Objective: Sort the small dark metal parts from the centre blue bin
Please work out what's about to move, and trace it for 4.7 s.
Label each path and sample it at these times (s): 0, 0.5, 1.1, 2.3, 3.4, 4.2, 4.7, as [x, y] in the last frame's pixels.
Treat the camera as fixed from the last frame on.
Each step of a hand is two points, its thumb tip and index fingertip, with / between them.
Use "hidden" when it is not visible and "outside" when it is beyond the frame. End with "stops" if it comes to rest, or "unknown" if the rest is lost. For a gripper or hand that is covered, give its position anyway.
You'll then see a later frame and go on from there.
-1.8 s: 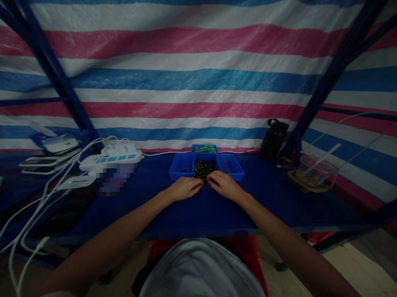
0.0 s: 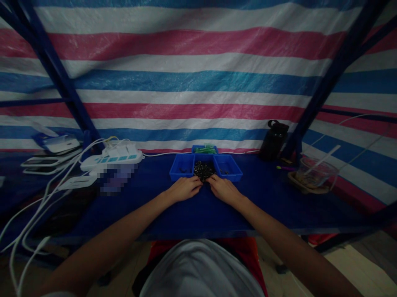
right hand: [212, 185]/[206, 182] [209, 187]/[203, 182] [209, 188]/[205, 186] [206, 192]/[205, 190] stops

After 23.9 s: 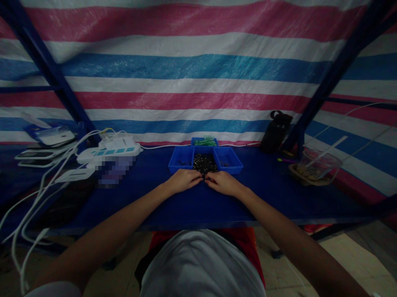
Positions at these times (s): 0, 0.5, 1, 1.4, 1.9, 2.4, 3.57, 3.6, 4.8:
small dark metal part: [203, 177] [205, 177] [203, 178] [203, 178] [203, 178] [202, 179] [202, 175] [202, 175] [194, 164]
left hand: [201, 180]/[200, 180] [202, 181]/[203, 182] [201, 181]/[201, 182] [201, 182]/[200, 182] [201, 182]/[198, 182] [199, 181]/[198, 181] [200, 177]/[197, 179] [200, 177]/[197, 179] [194, 167]/[194, 167]

